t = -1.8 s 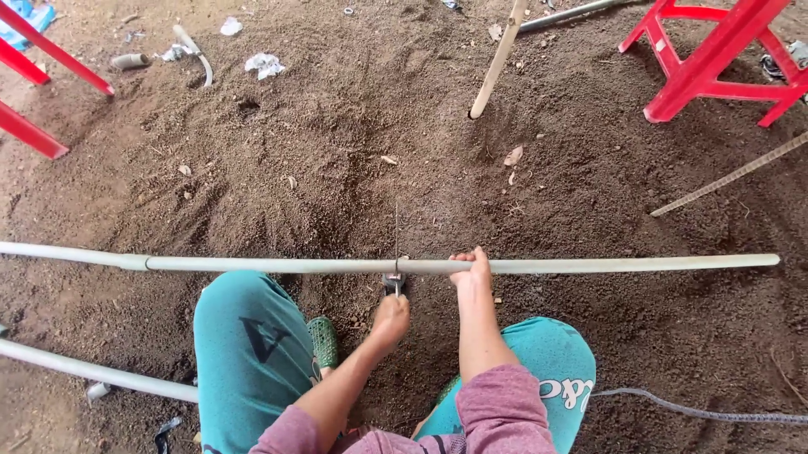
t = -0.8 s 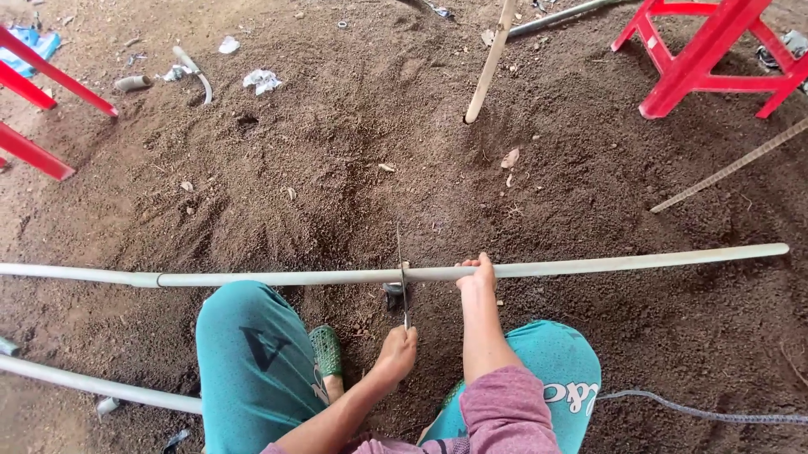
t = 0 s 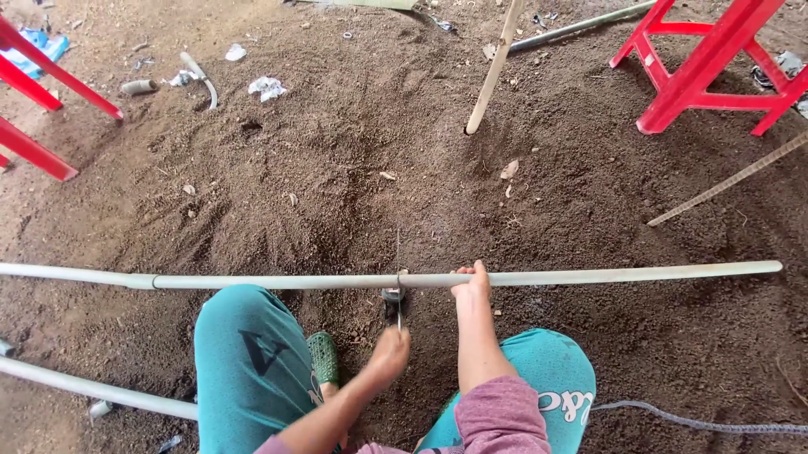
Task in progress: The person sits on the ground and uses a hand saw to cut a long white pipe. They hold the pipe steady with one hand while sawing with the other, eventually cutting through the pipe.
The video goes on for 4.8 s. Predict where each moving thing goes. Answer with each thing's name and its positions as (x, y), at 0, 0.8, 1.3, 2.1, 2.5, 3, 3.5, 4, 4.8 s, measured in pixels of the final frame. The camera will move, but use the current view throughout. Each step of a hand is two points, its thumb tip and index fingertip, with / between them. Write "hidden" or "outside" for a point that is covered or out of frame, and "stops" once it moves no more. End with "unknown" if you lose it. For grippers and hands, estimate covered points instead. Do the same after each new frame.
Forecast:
thin hand saw blade: (399, 277) (399, 268) (398, 269) (399, 260) (400, 260) (397, 259) (400, 272) (407, 285) (399, 272)
left hand: (402, 336)/(408, 349) (403, 321)/(407, 334) (405, 323)/(409, 338) (403, 313)/(407, 332) (403, 314)/(410, 331) (404, 318)/(407, 333) (404, 326)/(411, 341) (410, 336)/(412, 352) (406, 325)/(413, 341)

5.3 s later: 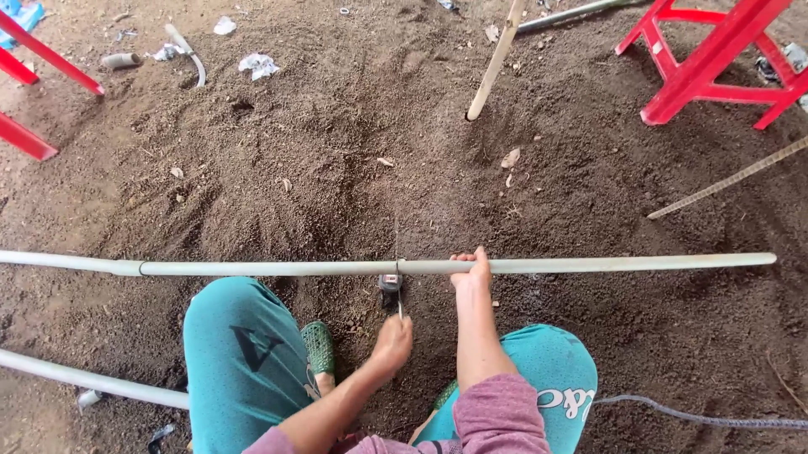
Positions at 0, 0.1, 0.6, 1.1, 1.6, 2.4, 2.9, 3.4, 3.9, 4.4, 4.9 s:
long white pipe: (376, 267) (381, 266) (379, 265) (376, 260) (386, 261) (396, 257) (397, 251) (399, 253) (392, 248) stops
thin hand saw blade: (398, 266) (402, 281) (402, 284) (399, 246) (268, 229) (247, 228) (257, 216) (338, 222) (405, 257) (412, 271) (409, 271)
left hand: (405, 321)/(411, 336) (408, 332)/(412, 350) (407, 340)/(410, 359) (395, 304)/(401, 319) (314, 266)/(315, 271) (314, 251)/(304, 253) (318, 241)/(316, 250) (355, 274)/(369, 289) (399, 324)/(401, 336) (404, 328)/(403, 343) (408, 326)/(409, 342)
right hand: (486, 248)/(480, 252) (489, 247)/(481, 250) (490, 246)/(483, 251) (487, 242)/(481, 249) (505, 241)/(498, 246) (517, 245)/(510, 249) (515, 247)/(503, 252) (515, 251)/(505, 256) (513, 252)/(503, 257) (512, 254)/(500, 255) (509, 249)/(498, 249)

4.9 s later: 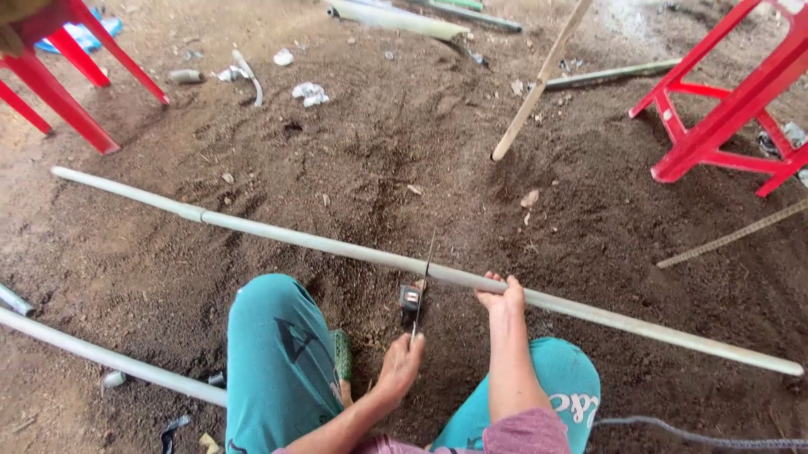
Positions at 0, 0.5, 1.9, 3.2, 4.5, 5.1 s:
long white pipe: (409, 264) (405, 266) (400, 274) (408, 279) (400, 280) (408, 279)
right hand: (515, 277)/(506, 276) (509, 280)/(499, 277) (502, 282)/(496, 281) (510, 293)/(504, 293) (502, 292)/(498, 292) (508, 291)/(504, 290)

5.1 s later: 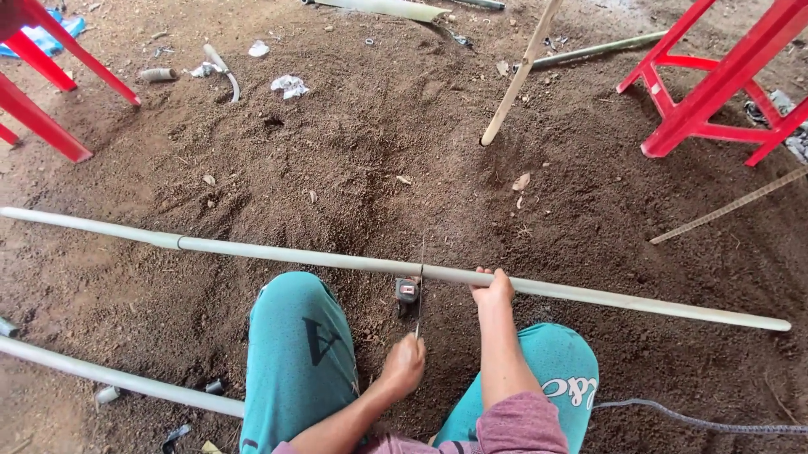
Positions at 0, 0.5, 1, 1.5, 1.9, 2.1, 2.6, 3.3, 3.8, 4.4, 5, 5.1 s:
thin hand saw blade: (420, 285) (419, 271) (416, 269) (417, 286) (418, 288) (415, 272) (418, 287) (417, 284) (418, 283) (415, 287) (415, 270) (415, 279)

